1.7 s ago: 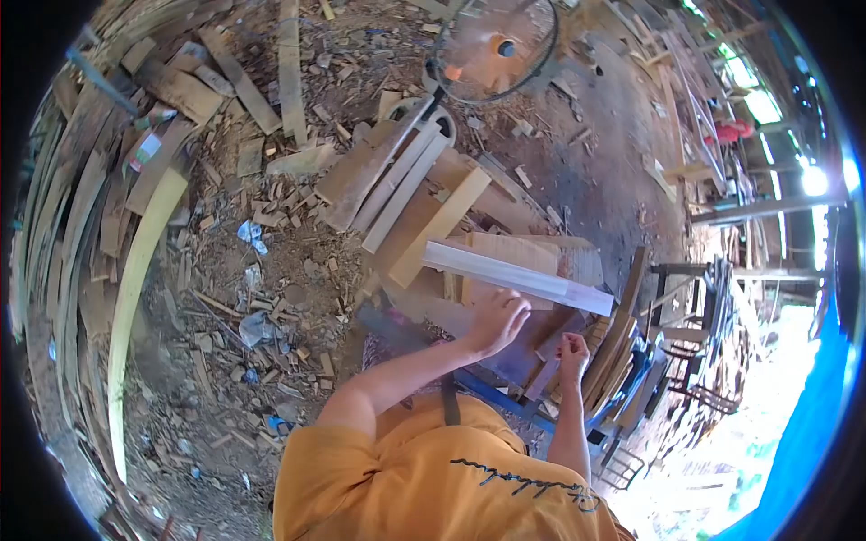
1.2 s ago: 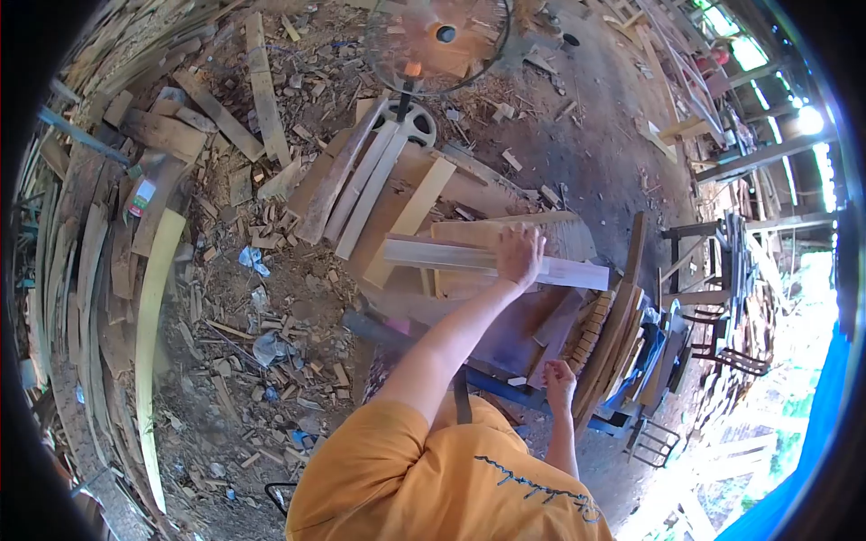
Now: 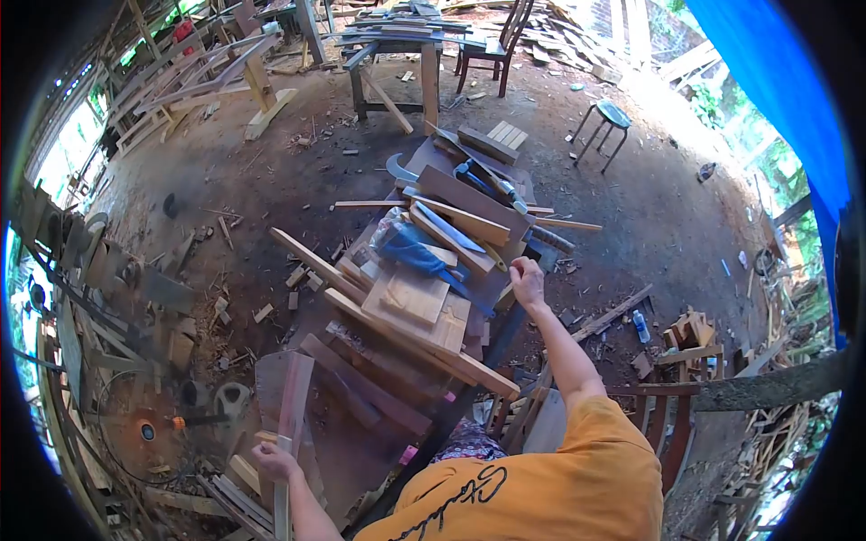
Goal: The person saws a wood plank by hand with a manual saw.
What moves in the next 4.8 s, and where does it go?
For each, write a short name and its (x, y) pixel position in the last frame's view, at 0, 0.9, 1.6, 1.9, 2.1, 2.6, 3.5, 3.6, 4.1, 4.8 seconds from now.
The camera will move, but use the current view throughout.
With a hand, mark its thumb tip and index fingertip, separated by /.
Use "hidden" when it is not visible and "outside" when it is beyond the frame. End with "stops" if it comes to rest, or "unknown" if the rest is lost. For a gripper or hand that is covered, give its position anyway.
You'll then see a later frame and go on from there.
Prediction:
hand saw with blue handle: (417, 254) (417, 254) (401, 245) (416, 247) (417, 257) (343, 354) (314, 432) (311, 436) (315, 417) (320, 458)
left hand: (262, 442)/(262, 445) (262, 444)/(264, 449) (263, 443)/(268, 451) (265, 443)/(268, 448) (266, 440)/(269, 445) (278, 420)/(267, 416) (336, 447)/(328, 423) (330, 450)/(325, 427) (330, 428)/(312, 408) (342, 458)/(303, 457)
right hand: (512, 268)/(514, 265) (416, 369)/(412, 365) (407, 261)/(420, 244) (422, 260)/(430, 241) (431, 269)/(437, 250) (351, 370)/(350, 345) (320, 445)/(320, 419) (321, 453)/(324, 432) (343, 447)/(338, 426) (383, 415)/(376, 426)

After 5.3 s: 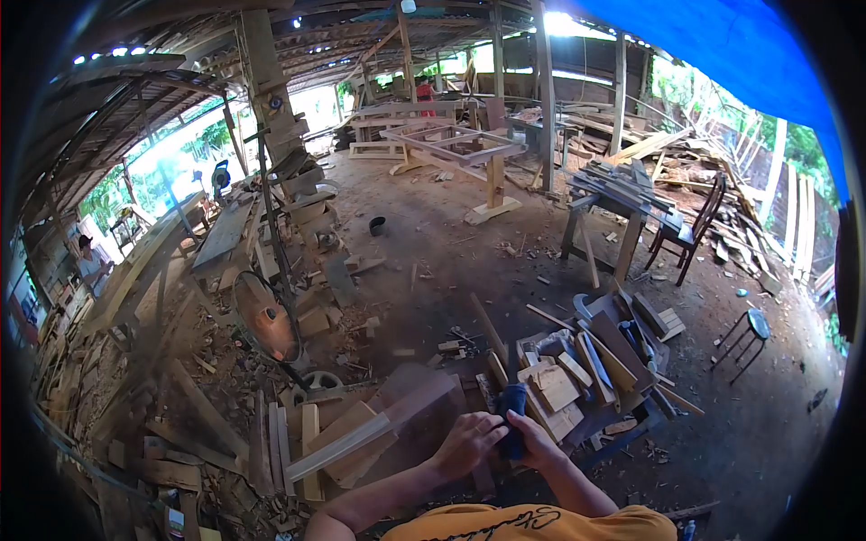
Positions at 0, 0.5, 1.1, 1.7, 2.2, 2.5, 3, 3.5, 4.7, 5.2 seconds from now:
long pinkish wood plank: (376, 429) (376, 429) (376, 429) (370, 432) (370, 435) (365, 437) (347, 443) (350, 440) (359, 439) (351, 441)
hand saw with blue handle: (513, 408) (478, 415) (479, 431) (484, 444) (441, 458) (427, 459) (387, 420) stops
left hand: (494, 443)/(506, 426) (489, 425)/(488, 418) (476, 440)/(482, 430) (386, 433)/(373, 421) (371, 425)/(363, 421) (361, 424)/(355, 419) (293, 477)/(284, 475) (293, 476)/(290, 478) stops
right hand: (510, 411)/(497, 422) (483, 439)/(490, 420) (485, 437)/(474, 438) (484, 451)/(486, 458) (440, 465)/(447, 469) (426, 466)/(435, 468) (382, 426)/(391, 423) stops

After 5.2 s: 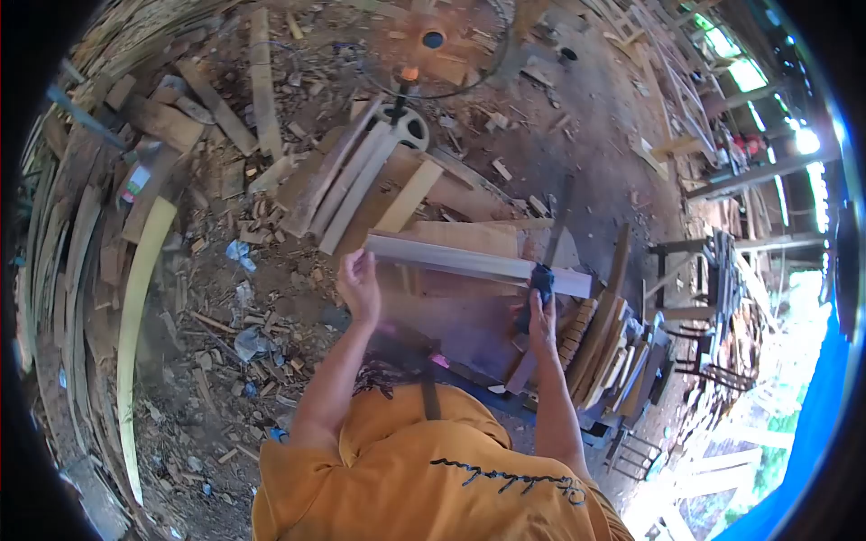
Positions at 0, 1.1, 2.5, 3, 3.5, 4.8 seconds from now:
long pinkish wood plank: (480, 268) (504, 273) (506, 243) (495, 260) (480, 267) (480, 267)
hand saw with blue handle: (541, 283) (554, 379) (586, 405) (587, 401) (580, 364) (531, 278)
curved pale wood slat: (449, 257) (483, 239) (544, 392) (545, 389) (545, 351) (447, 259)
left hand: (369, 254)/(364, 253) (469, 253)/(470, 233) (512, 245)/(521, 236) (502, 274)/(515, 266) (535, 354)/(544, 336) (438, 269)/(445, 249)
right hand: (537, 290)/(534, 280) (541, 382)/(541, 381) (569, 395)/(577, 398) (569, 392)/(577, 393) (560, 356)/(569, 355) (510, 289)/(534, 281)

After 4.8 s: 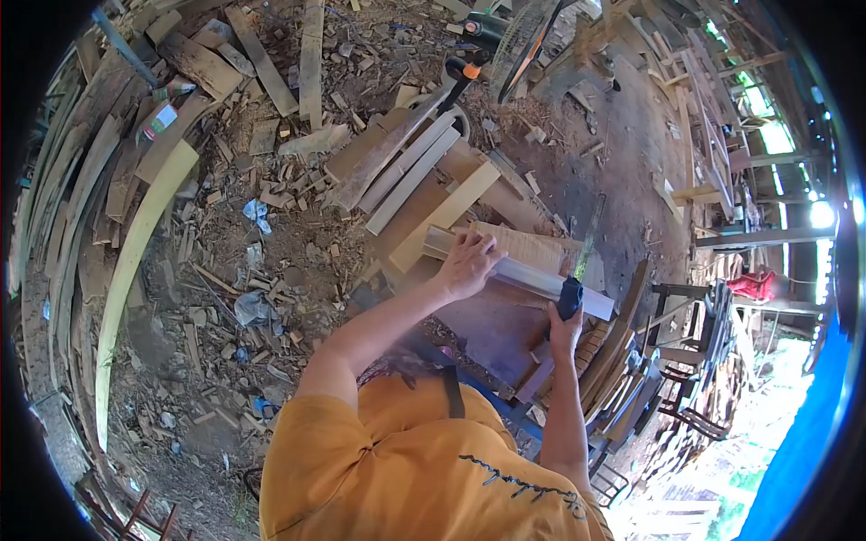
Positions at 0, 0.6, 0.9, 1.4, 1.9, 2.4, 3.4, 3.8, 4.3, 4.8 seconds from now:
hand saw with blue handle: (570, 296) (572, 294) (579, 302) (574, 336) (568, 341) (600, 315) (576, 300) stops
curved pale wood slat: (497, 264) (495, 263) (487, 220) (432, 183) (434, 192) stops
curved pale wood slat: (411, 180) (411, 180) (411, 180) (411, 180) (427, 167) (501, 262) stops
left hand: (492, 272)/(503, 255) (491, 268)/(502, 254) (482, 234)/(483, 212) (413, 185)/(407, 182) (411, 184)/(404, 174) (512, 284)/(523, 265) (492, 269)/(503, 249) stops
right hand: (551, 304)/(570, 299) (551, 304)/(574, 298) (556, 308)/(573, 302) (553, 341)/(566, 334) (547, 345)/(560, 341) (581, 310)/(591, 309) (560, 306)/(576, 303) stops

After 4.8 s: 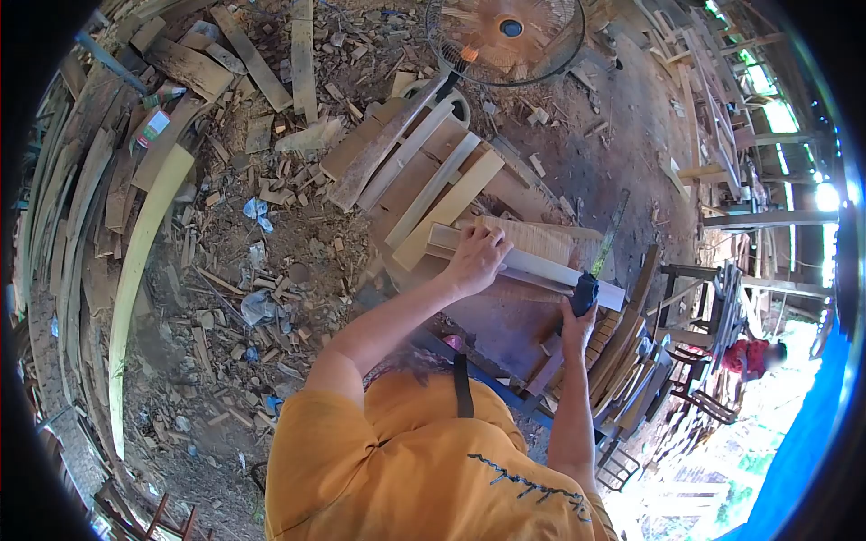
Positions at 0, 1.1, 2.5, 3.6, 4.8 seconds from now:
hand saw with blue handle: (585, 292) (555, 286) (556, 285) (555, 286) (580, 277)
left hand: (500, 264)/(508, 246) (469, 247)/(454, 220) (432, 239)/(427, 236) stops
right hand: (565, 299)/(586, 293) (548, 303)/(562, 285) (554, 302)/(566, 279) (552, 303)/(566, 278) (568, 287)/(584, 285)

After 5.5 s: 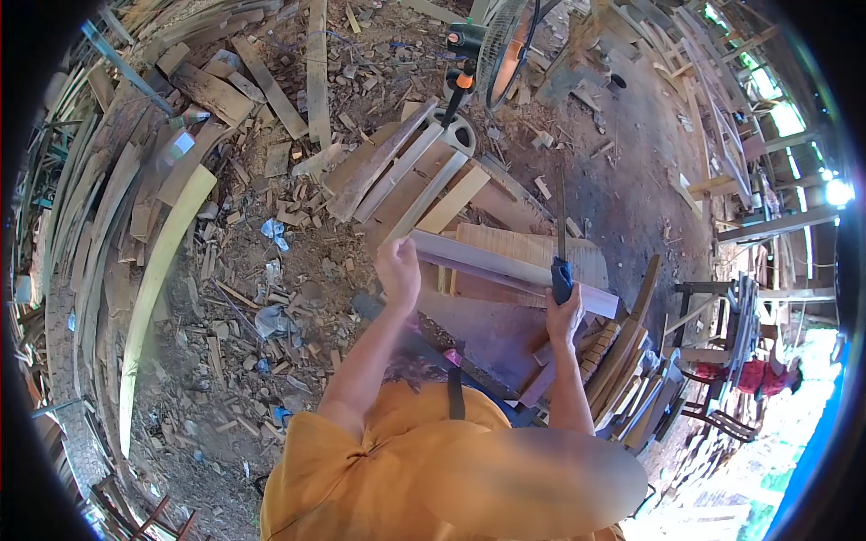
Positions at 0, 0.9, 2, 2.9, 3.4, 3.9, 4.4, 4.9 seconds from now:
long pinkish wood plank: (514, 273) (511, 272) (525, 280) (535, 284) stops
hand saw with blue handle: (562, 280) (529, 284) (569, 312) (555, 323) (554, 311) (549, 337) (549, 336) (556, 308)
curved pale wood slat: (480, 260) (471, 258) (493, 266) (508, 268) (511, 269) (507, 267) stops
left hand: (409, 240)/(404, 240) (411, 245)/(405, 241) (548, 251)/(534, 242) (546, 254)/(530, 258) stops
right hand: (550, 290)/(566, 287) (525, 301)/(538, 280) (555, 318)/(563, 319) (546, 339)/(558, 339) (545, 331)/(557, 329) (541, 354)/(554, 348) (542, 353)/(552, 349) (547, 328)/(559, 325)

